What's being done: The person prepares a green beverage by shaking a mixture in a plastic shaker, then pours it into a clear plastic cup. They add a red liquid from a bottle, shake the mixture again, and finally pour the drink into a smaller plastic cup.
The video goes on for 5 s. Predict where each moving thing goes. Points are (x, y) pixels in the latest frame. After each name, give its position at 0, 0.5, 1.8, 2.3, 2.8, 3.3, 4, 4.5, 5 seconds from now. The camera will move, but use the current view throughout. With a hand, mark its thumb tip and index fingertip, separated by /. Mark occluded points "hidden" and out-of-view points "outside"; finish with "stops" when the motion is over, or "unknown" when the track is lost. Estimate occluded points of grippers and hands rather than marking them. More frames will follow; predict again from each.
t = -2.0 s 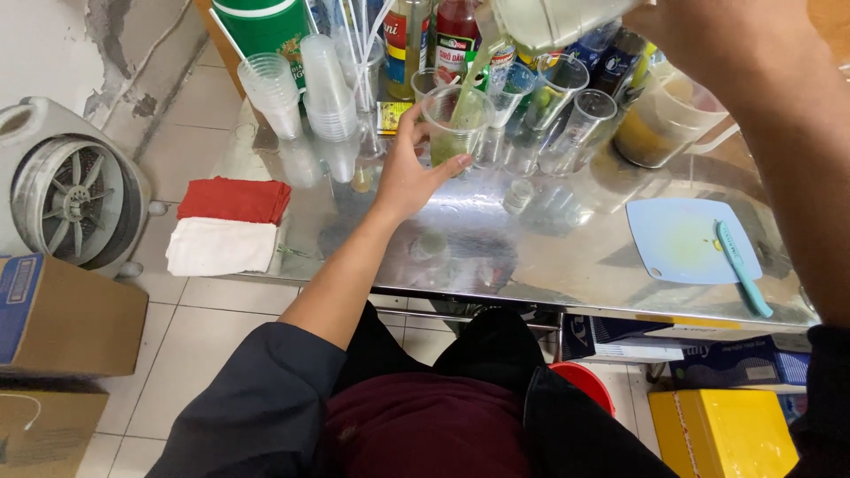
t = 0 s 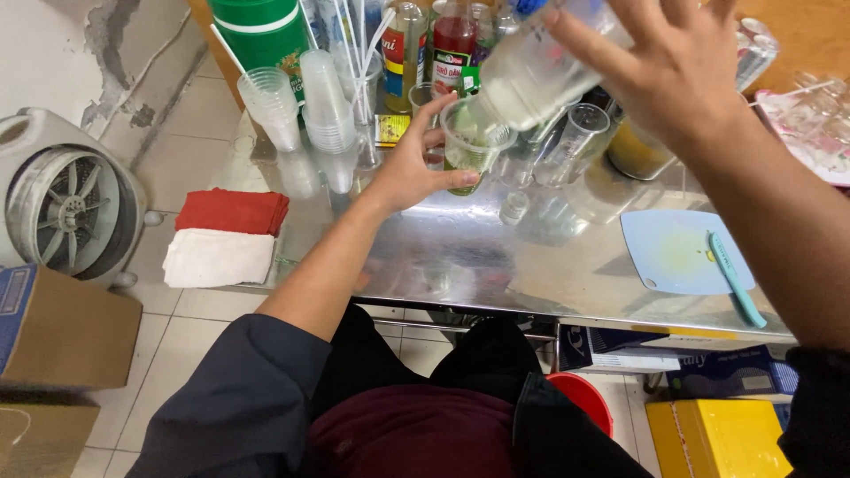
clear plastic cocktail shaker: (545, 66) (559, 61) (629, 230) (616, 178) (616, 178) (606, 181) (466, 99) (306, 133) (313, 148)
clear plastic cup of green drink: (470, 146) (468, 149) (455, 231) stops
left hand: (477, 178)/(455, 96) (474, 183)/(450, 102) (437, 280)/(413, 232) (439, 274)/(425, 261) (438, 272)/(424, 263) (437, 274)/(427, 263) (438, 279)/(427, 261) (429, 272)/(417, 258) (434, 269)/(423, 256)
right hand: (589, 8)/(548, 9) (589, 45)/(563, 12) (574, 259)/(636, 227) (586, 221)/(665, 195) (509, 214)/(499, 195) (632, 147)/(662, 111) (442, 131)/(470, 26) (298, 164)/(282, 72) (468, 78)/(467, 71)

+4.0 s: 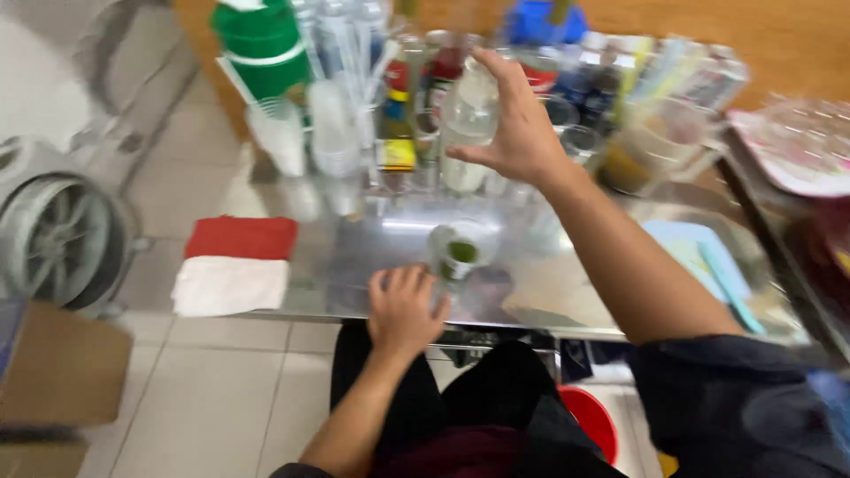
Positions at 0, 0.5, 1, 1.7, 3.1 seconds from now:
clear plastic cocktail shaker: (469, 122) (313, 157) (320, 170) stops
small plastic cup with fruit pulp: (429, 128) (429, 128) (429, 128) (428, 129) (444, 174)
white plastic spoon: (441, 128) (441, 128) (441, 128) (436, 118) (482, 161)
left hand: (446, 294)/(433, 277) (439, 288)/(426, 275) (443, 285)/(431, 273) (431, 276)/(431, 264) (450, 190)/(442, 144)
right hand: (449, 153)/(476, 56) (308, 186)/(292, 100) (469, 103)/(468, 96) (430, 145)/(434, 143) (464, 156)/(462, 151)

